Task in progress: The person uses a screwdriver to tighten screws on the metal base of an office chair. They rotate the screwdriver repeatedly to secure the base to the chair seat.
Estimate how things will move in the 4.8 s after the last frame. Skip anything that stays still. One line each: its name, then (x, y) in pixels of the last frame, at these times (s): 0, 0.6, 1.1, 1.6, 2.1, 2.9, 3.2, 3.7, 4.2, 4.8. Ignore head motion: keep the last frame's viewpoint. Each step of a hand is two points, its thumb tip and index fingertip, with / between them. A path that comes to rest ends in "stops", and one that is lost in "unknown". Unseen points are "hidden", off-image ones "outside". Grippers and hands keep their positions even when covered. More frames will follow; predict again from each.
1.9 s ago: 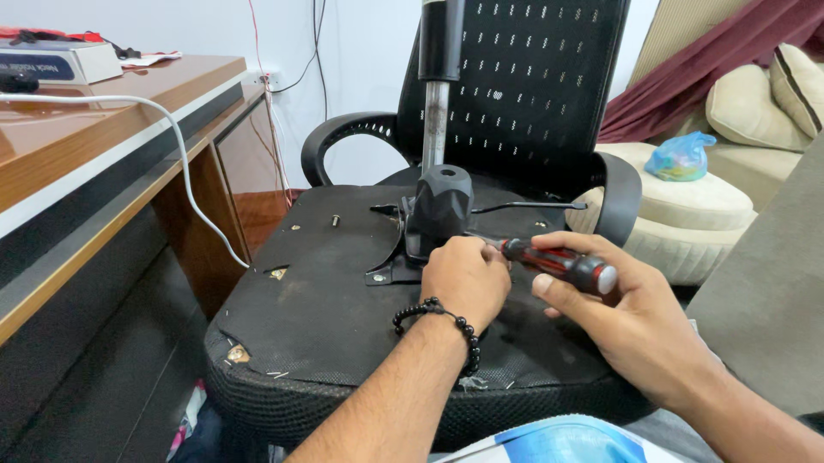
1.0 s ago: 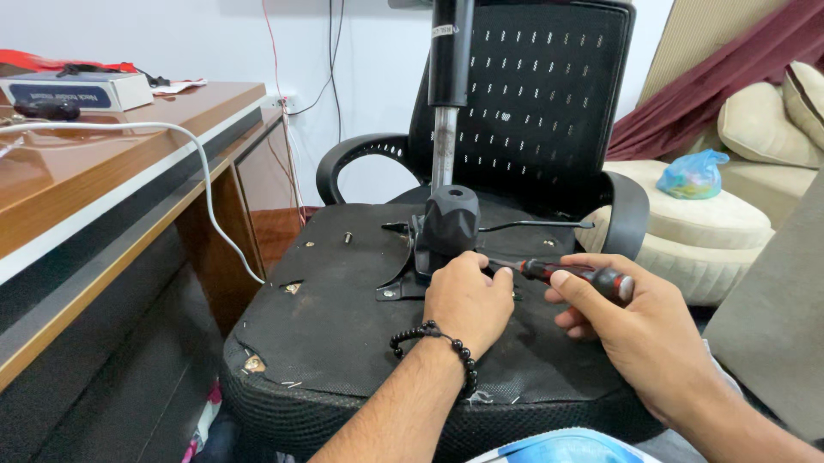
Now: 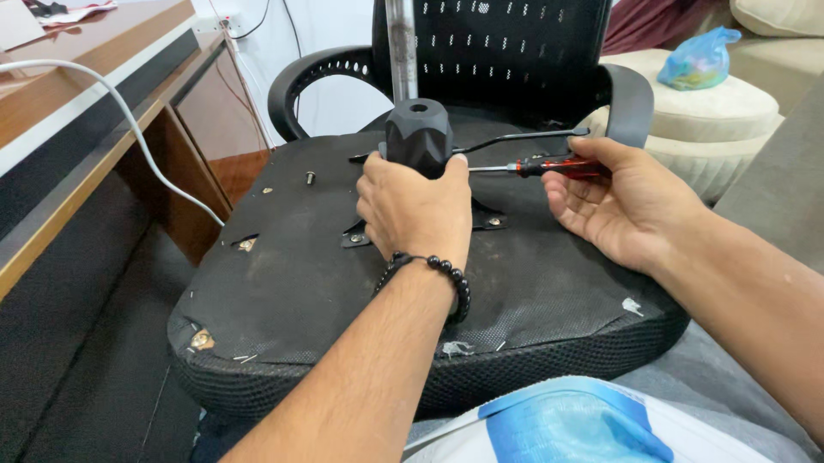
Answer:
red and black screwdriver: (541, 167) (577, 154) (496, 112) (451, 107) (418, 90) (396, 87) (415, 81) (414, 74) (398, 85) (433, 70)
black chair seat with metal base: (422, 257) (422, 257) (422, 257) (421, 250) (427, 251) (388, 253) (384, 246) (373, 242) (349, 248) (356, 242)
left hand: (458, 157)/(379, 156) (274, 122)/(335, 158) (334, 129)/(339, 172) (306, 150)/(324, 160) (295, 199)/(282, 229) (283, 239)/(254, 258) (254, 231)/(274, 232) (260, 246)/(278, 240) (253, 236)/(274, 256) (295, 283)/(304, 315)
right hand: (579, 141)/(570, 157) (601, 138)/(592, 143) (438, 154)/(454, 149) (379, 159)/(426, 151) (373, 159)/(419, 154) (372, 133)/(408, 131) (382, 133)/(421, 143) (376, 132)/(409, 132) (382, 135)/(402, 136) (411, 130)/(429, 131)

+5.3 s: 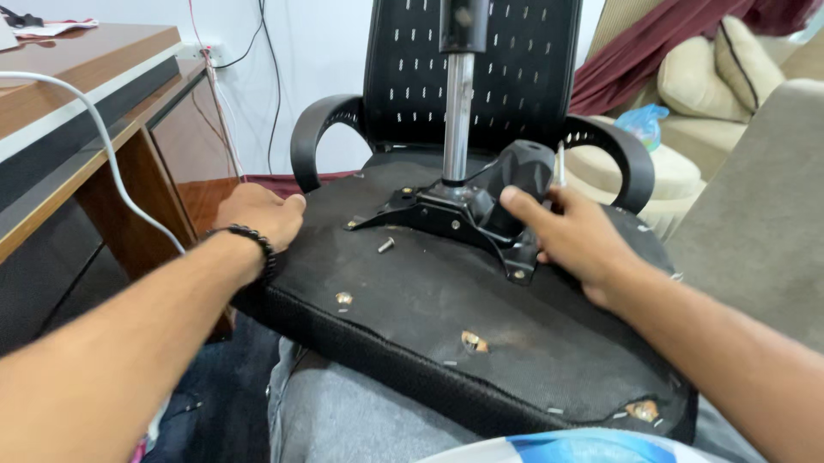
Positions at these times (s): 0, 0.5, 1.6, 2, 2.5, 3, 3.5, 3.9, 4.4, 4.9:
red and black screwdriver: (559, 180) hidden (594, 212) (581, 274) (551, 276) (585, 269) (580, 285) (577, 293) (580, 276) (557, 296)
black chair seat with metal base: (463, 277) (465, 280) (449, 270) (480, 280) stops
left hand: (300, 200)/(290, 215) (336, 214)/(284, 226) (470, 242)/(419, 225) (454, 223)/(423, 205) (513, 259)/(491, 258) (533, 261)/(487, 256) (526, 261)/(493, 229) (511, 260)/(491, 241) (519, 227)/(519, 249) (529, 248)/(512, 232)
right hand: (507, 197)/(515, 212) (484, 207)/(508, 212) (570, 244)/(574, 193) (580, 303)/(577, 274) (552, 302)/(556, 269) (573, 239)/(552, 243) (580, 249)/(548, 274) (616, 268)/(562, 297) (597, 264)/(559, 277) (575, 274)/(528, 320)

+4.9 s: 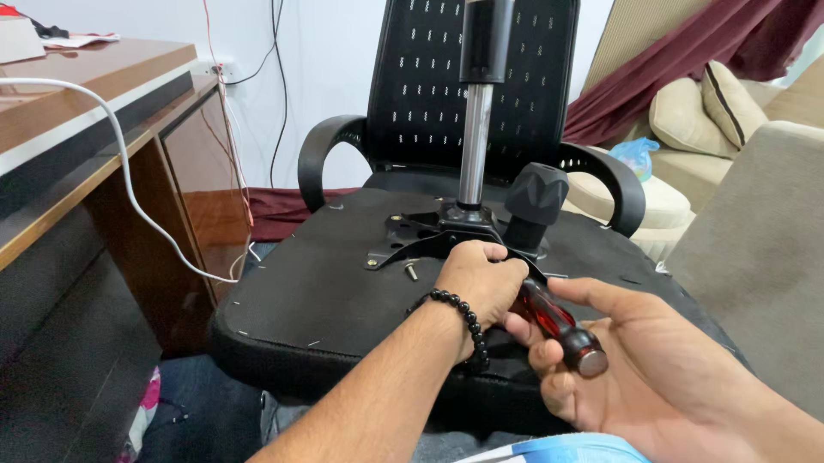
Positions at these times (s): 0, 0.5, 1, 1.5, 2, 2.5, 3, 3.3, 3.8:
red and black screwdriver: (546, 313) (574, 298) (577, 307) (552, 316) (569, 288) (554, 319) (546, 295) (540, 303) (539, 294)
left hand: (522, 266)/(506, 251) (552, 267)/(550, 277) (564, 264)/(562, 283) (552, 273)/(521, 254) (563, 260)/(570, 300) (547, 268)/(545, 291) (539, 250)/(535, 280) (540, 261)/(536, 289) (535, 255)/(532, 283)
right hand: (563, 292)/(518, 334) (619, 298)/(597, 313) (580, 336)/(596, 333) (552, 349)/(580, 310) (602, 280)/(608, 342) (569, 350)/(560, 300) (563, 340)/(561, 293) (556, 345)/(577, 299) (574, 338)/(589, 330)

